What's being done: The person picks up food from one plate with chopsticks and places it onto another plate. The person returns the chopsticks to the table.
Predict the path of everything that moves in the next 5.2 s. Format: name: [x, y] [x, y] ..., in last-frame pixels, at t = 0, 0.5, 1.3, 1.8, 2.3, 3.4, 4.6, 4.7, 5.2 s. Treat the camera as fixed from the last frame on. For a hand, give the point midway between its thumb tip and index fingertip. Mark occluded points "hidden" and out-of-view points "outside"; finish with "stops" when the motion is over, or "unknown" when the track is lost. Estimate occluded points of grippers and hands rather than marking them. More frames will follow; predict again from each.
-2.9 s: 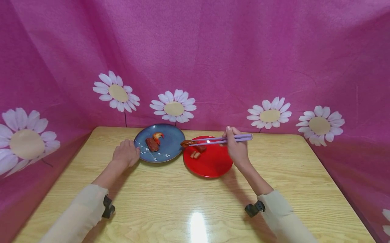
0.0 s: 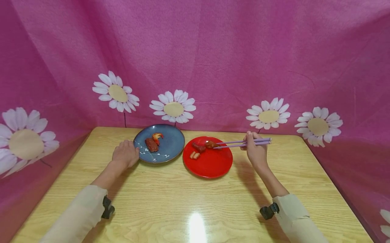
pair of purple chopsticks: [242, 143] [241, 143] [231, 138] [217, 133] [203, 132] [183, 131] [174, 132] stops
right hand: [246, 135] [245, 135] [234, 130] [220, 126] [208, 124] [189, 122] [180, 124] [180, 123] [177, 125]

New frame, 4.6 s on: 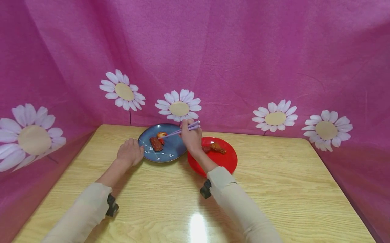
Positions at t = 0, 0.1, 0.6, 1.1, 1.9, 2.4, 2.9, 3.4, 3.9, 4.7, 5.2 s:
pair of purple chopsticks: [179, 132] [179, 132] [177, 132] [179, 132] [176, 133] [179, 134] [188, 132] [203, 131] [214, 133] [232, 142] [242, 151]
orange and red shrimp: [161, 136] [161, 136] [161, 136] [163, 137] [164, 137] [166, 136] [166, 135] [175, 130] [184, 132] [199, 140] [208, 148]
right hand: [186, 123] [186, 123] [182, 125] [185, 124] [181, 126] [184, 126] [193, 125] [208, 123] [219, 125] [237, 134] [246, 142]

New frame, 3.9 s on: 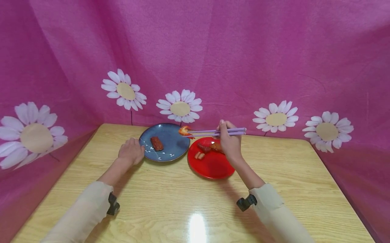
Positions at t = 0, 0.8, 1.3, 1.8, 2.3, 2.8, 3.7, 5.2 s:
pair of purple chopsticks: [215, 133] [233, 143] [242, 151] [244, 156] [245, 157] [247, 157] [226, 144] [191, 136]
orange and red shrimp: [185, 132] [200, 140] [209, 148] [211, 154] [213, 156] stops
right hand: [220, 125] [238, 134] [246, 142] [247, 146] [248, 149] [249, 148] [231, 136] [196, 128]

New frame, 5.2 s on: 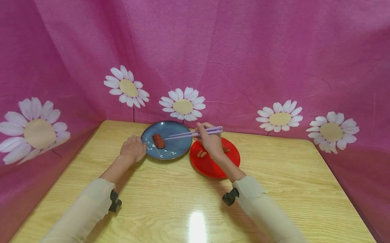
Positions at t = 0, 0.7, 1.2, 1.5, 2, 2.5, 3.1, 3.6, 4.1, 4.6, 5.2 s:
pair of purple chopsticks: [194, 134] [187, 134] [182, 135] [180, 136] [183, 135] [187, 135] [192, 135] [200, 133] [214, 135] [224, 137] [234, 143]
reddish-brown rib piece: [159, 141] [159, 141] [158, 141] [159, 141] [160, 141] [161, 142] [164, 143] [170, 140] [181, 140] [190, 141] [199, 147]
right hand: [199, 127] [193, 126] [189, 128] [187, 127] [191, 128] [196, 126] [200, 127] [209, 127] [223, 128] [233, 130] [242, 135]

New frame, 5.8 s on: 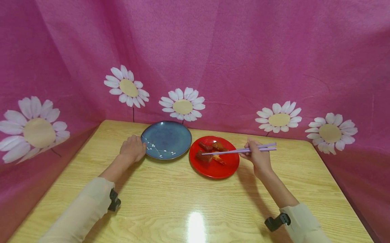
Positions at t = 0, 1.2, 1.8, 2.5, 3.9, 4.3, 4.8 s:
pair of purple chopsticks: [239, 151] [245, 157] [248, 156] [253, 155] [268, 157] [265, 159] [262, 164]
reddish-brown rib piece: [204, 157] [210, 163] stops
right hand: [246, 142] [251, 148] [253, 148] [258, 145] [267, 150] [263, 156] [259, 164]

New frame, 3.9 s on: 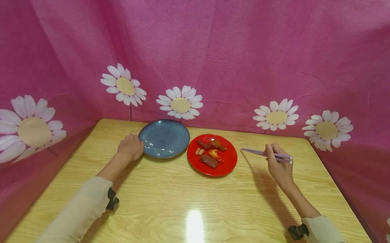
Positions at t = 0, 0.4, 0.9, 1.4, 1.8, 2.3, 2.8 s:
pair of purple chopsticks: [265, 155] [262, 157] [260, 162] [256, 165] [255, 166] [253, 168] [252, 169]
right hand: [265, 148] [261, 154] [257, 161] [253, 168] [254, 170] [253, 173] [252, 174]

